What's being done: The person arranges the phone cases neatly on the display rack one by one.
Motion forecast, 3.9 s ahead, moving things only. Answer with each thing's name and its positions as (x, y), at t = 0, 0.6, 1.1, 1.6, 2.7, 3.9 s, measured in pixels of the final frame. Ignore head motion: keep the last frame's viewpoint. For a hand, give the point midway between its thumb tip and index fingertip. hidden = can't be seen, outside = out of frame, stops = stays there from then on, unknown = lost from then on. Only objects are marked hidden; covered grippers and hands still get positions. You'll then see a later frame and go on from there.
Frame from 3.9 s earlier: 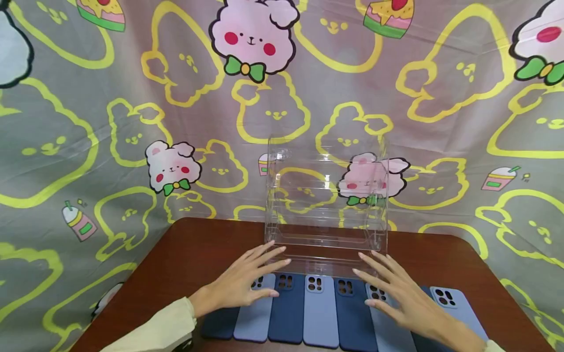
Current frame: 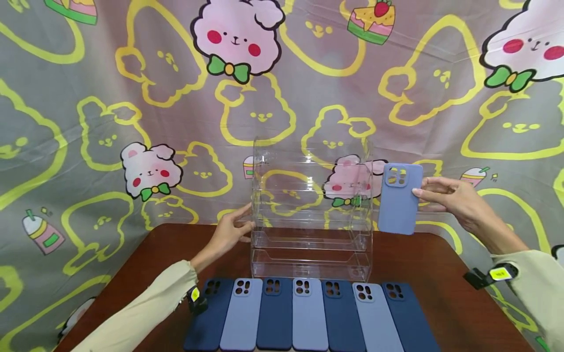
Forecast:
light blue phone case: (400, 198) (342, 160) (297, 150) (277, 156) (270, 160) (270, 160)
right hand: (417, 190) (357, 153) (310, 144) (287, 148) (283, 154) (337, 166)

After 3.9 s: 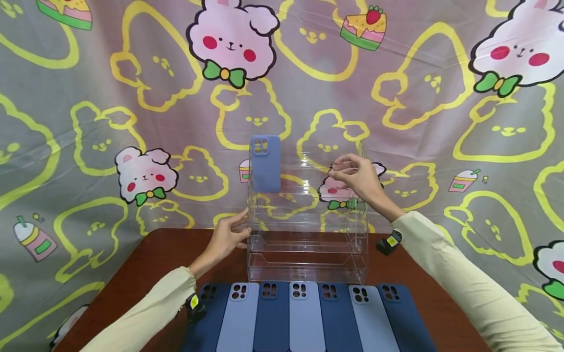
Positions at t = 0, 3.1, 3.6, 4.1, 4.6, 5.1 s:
dark blue phone case: (404, 318) (411, 301) (410, 241) (403, 193) (380, 158) (360, 142)
right hand: (332, 169) (416, 275) (423, 219) (421, 173) (399, 140) (376, 123)

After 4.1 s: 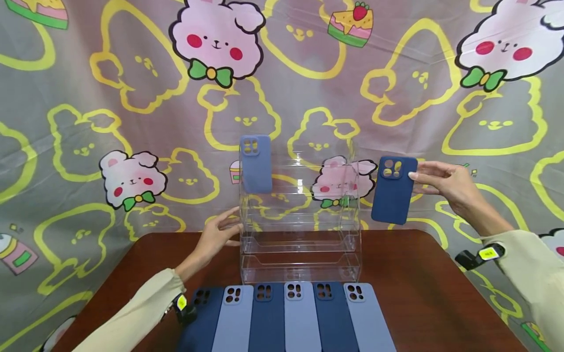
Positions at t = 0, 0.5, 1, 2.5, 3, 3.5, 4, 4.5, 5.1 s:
dark blue phone case: (394, 190) (370, 155) (349, 140) (330, 162) stops
right hand: (411, 170) (388, 137) (365, 121) (344, 140) (352, 149) (366, 175) (367, 217) (365, 259) (364, 292)

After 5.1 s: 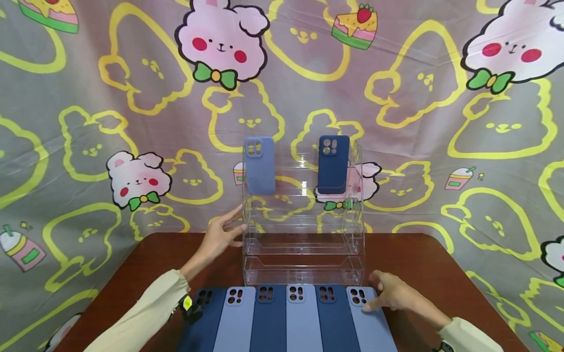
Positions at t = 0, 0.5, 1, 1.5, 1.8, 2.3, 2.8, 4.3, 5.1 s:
light blue phone case: (370, 321) (372, 321) (372, 321) (377, 317) (382, 313) (386, 292) (375, 242) (292, 185) (276, 193)
right hand: (367, 295) (369, 302) (375, 299) (379, 290) (383, 282) (388, 258) (387, 215) (304, 166) (287, 173)

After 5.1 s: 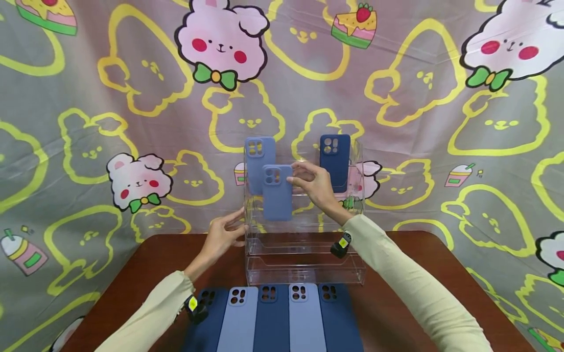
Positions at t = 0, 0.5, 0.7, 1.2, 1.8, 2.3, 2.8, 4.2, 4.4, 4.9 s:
light blue phone case: (278, 193) (266, 196) stops
right hand: (288, 173) (276, 175) (272, 175) (272, 179) (283, 185) (298, 202) (319, 227) (333, 300) (335, 304) (344, 306)

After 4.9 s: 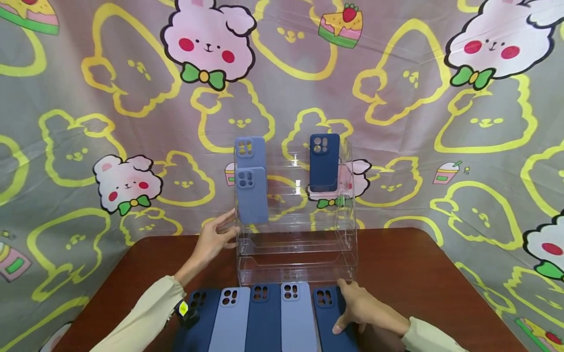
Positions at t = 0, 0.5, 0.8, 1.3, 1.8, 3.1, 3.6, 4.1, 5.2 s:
dark blue phone case: (334, 321) (335, 324) (341, 315) (337, 275) (332, 227) (326, 188) (326, 193) stops
right hand: (335, 304) (339, 301) (341, 283) (341, 245) (345, 201) (338, 167) (338, 172) (340, 173) (342, 186)

